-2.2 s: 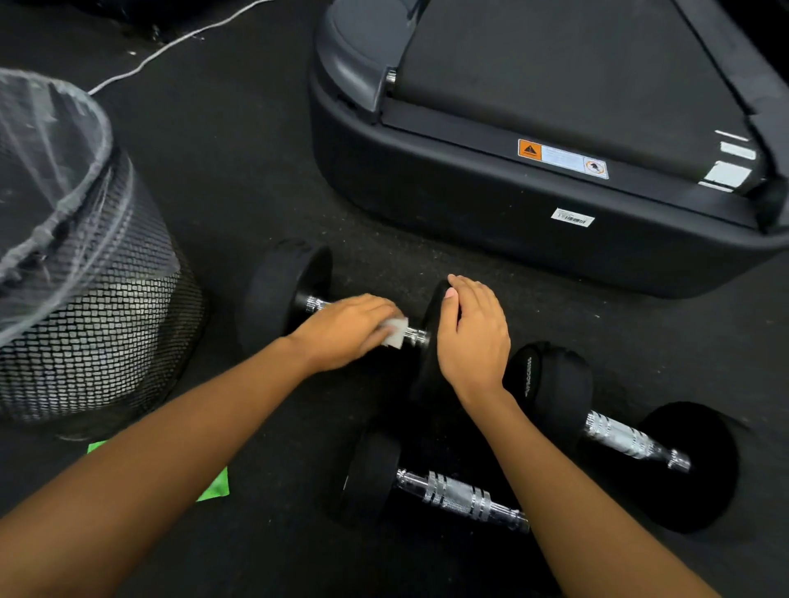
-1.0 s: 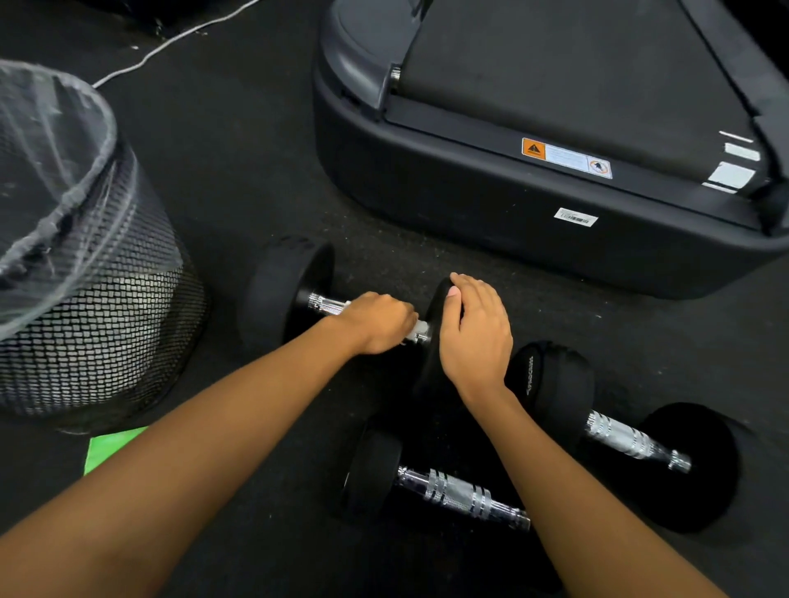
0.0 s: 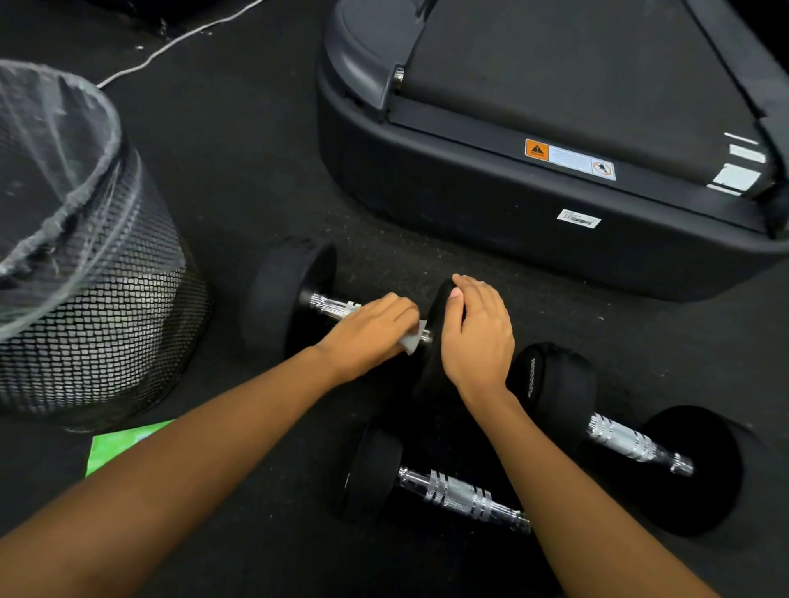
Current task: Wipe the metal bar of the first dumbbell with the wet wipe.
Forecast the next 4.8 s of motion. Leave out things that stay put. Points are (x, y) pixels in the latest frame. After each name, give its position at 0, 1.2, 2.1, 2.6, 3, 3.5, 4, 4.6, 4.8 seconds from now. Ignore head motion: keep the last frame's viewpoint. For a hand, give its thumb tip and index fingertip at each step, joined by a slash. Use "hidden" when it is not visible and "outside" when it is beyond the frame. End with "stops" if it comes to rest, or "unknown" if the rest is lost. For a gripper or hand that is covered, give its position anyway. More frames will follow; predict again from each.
white wet wipe: (413, 337) (409, 323) (420, 339) (395, 332) (405, 330) (396, 332) (425, 331) (413, 334) (419, 330)
left hand: (403, 342)/(408, 327) (408, 305)/(393, 318) (409, 349)/(417, 327) (384, 343)/(395, 322) (408, 315)/(414, 308) (390, 338)/(398, 316) (426, 319)/(416, 325) (414, 325)/(422, 314) (420, 316)/(409, 321)

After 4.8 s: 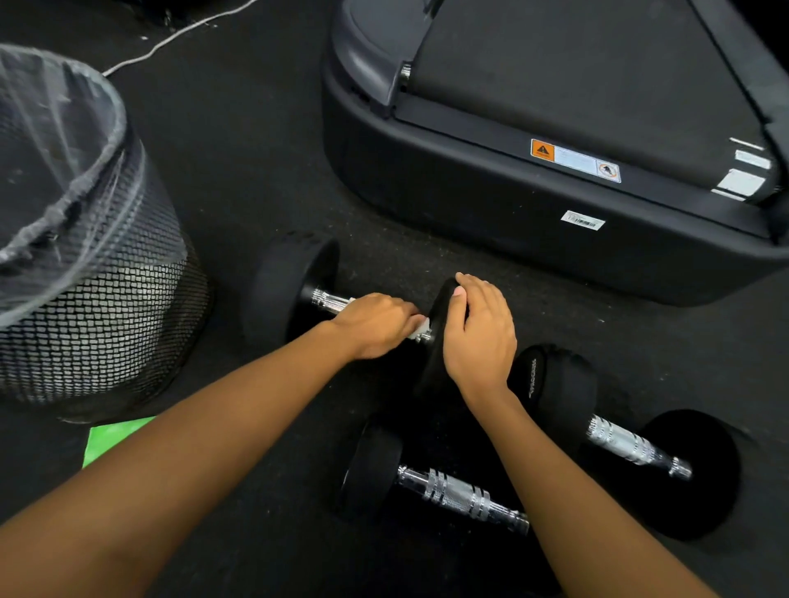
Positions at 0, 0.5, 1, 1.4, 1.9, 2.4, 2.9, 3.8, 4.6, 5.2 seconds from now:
white wet wipe: (420, 328) (413, 322) (425, 328) (421, 340) (394, 320) (412, 321) (417, 325) (421, 336) (386, 327) (402, 322)
left hand: (421, 314)/(410, 319) (412, 309)/(401, 318) (422, 315)/(410, 324) (409, 348)/(419, 328) (395, 314)/(391, 307) (410, 302)/(398, 317) (419, 310)/(405, 320) (408, 343)/(418, 327) (385, 316)/(391, 306) (399, 304)/(392, 312)

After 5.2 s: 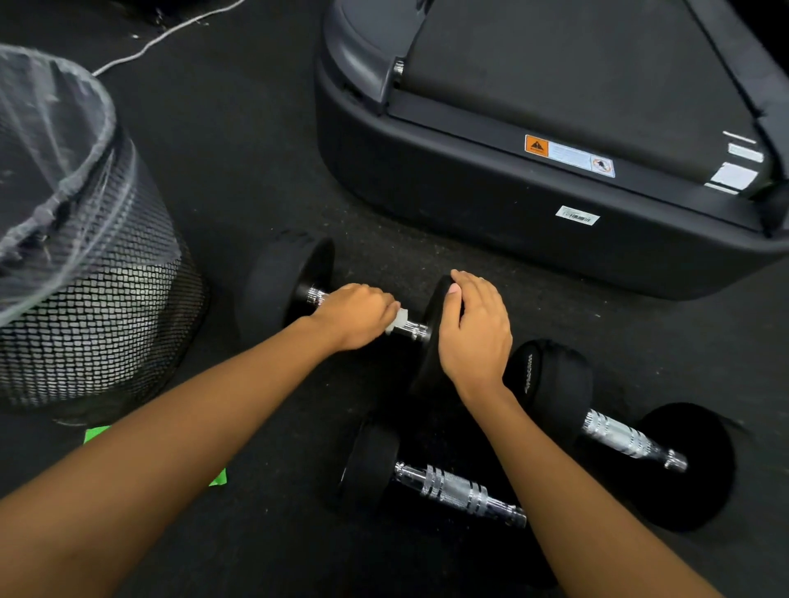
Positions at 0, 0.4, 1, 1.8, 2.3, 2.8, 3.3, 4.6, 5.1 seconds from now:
white wet wipe: (398, 319) (404, 323) (417, 336) (397, 319) (397, 326) (399, 323) (401, 321) (398, 329) (405, 330)
left hand: (395, 302)/(388, 309) (407, 304)/(402, 309) (405, 346)/(414, 323) (396, 300)/(392, 303) (380, 340)/(391, 320) (405, 312)/(407, 299) (401, 299)/(395, 308) (399, 327)/(396, 318) (407, 331)/(414, 308)

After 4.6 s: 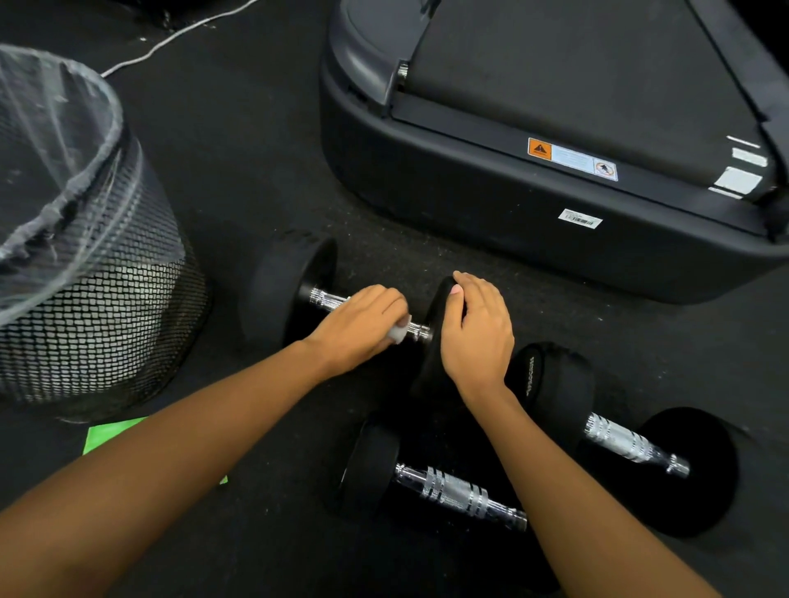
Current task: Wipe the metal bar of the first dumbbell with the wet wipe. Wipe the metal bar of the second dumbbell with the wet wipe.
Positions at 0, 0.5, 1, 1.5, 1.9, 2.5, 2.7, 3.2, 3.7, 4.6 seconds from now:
white wet wipe: (399, 330) (407, 331) (418, 332) (416, 331) (417, 333) (396, 289) (469, 301) (652, 394) (583, 418) (575, 423)
left hand: (401, 329)/(398, 320) (408, 332)/(416, 310) (421, 313)/(416, 320) (420, 313)/(417, 317) (420, 322)/(423, 317) (398, 284)/(408, 274) (477, 298)/(487, 281) (653, 393)/(682, 364) (599, 367)/(594, 342) (593, 366)/(586, 347)
right hand: (457, 289)/(456, 273) (459, 287)/(456, 272) (460, 289)/(458, 273) (458, 289)/(457, 273) (458, 288)/(455, 272) (455, 286)/(462, 278) (522, 277)/(496, 323) (664, 380)/(650, 370) (599, 408)/(587, 392) (568, 422)/(576, 406)

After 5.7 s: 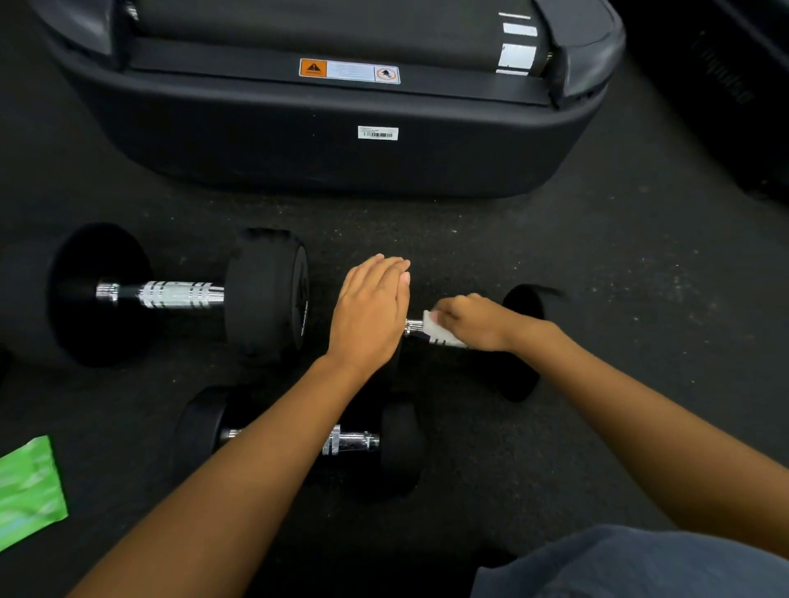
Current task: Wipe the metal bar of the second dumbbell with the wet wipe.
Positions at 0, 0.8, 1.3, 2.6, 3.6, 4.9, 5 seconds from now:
white wet wipe: (439, 328) (431, 333) (429, 331) (425, 332) (428, 331) (415, 334) (423, 331)
right hand: (430, 311)/(429, 323) (431, 349)/(429, 321) (424, 319)/(419, 312) (417, 337)/(415, 314) (426, 326)/(415, 304) (416, 344)/(416, 324) (421, 338)/(420, 316)

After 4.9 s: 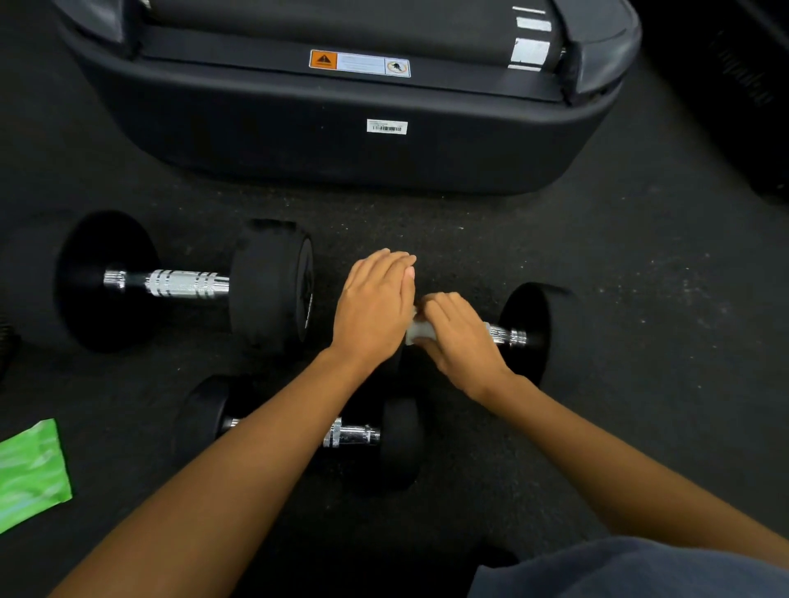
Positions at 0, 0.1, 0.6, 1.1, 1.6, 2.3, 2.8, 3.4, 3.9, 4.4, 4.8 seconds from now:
white wet wipe: (419, 329) (428, 327) (438, 329) (426, 322) (444, 328) (425, 324) (421, 327) (426, 323) (423, 328) (422, 329) (426, 320)
right hand: (420, 340)/(421, 319) (425, 334)/(425, 312) (435, 338)/(435, 312) (422, 307)/(421, 321) (439, 318)/(432, 305) (429, 342)/(429, 319) (425, 329)/(422, 308) (416, 322)/(412, 316) (419, 328)/(415, 308) (432, 340)/(419, 313) (428, 306)/(429, 319)

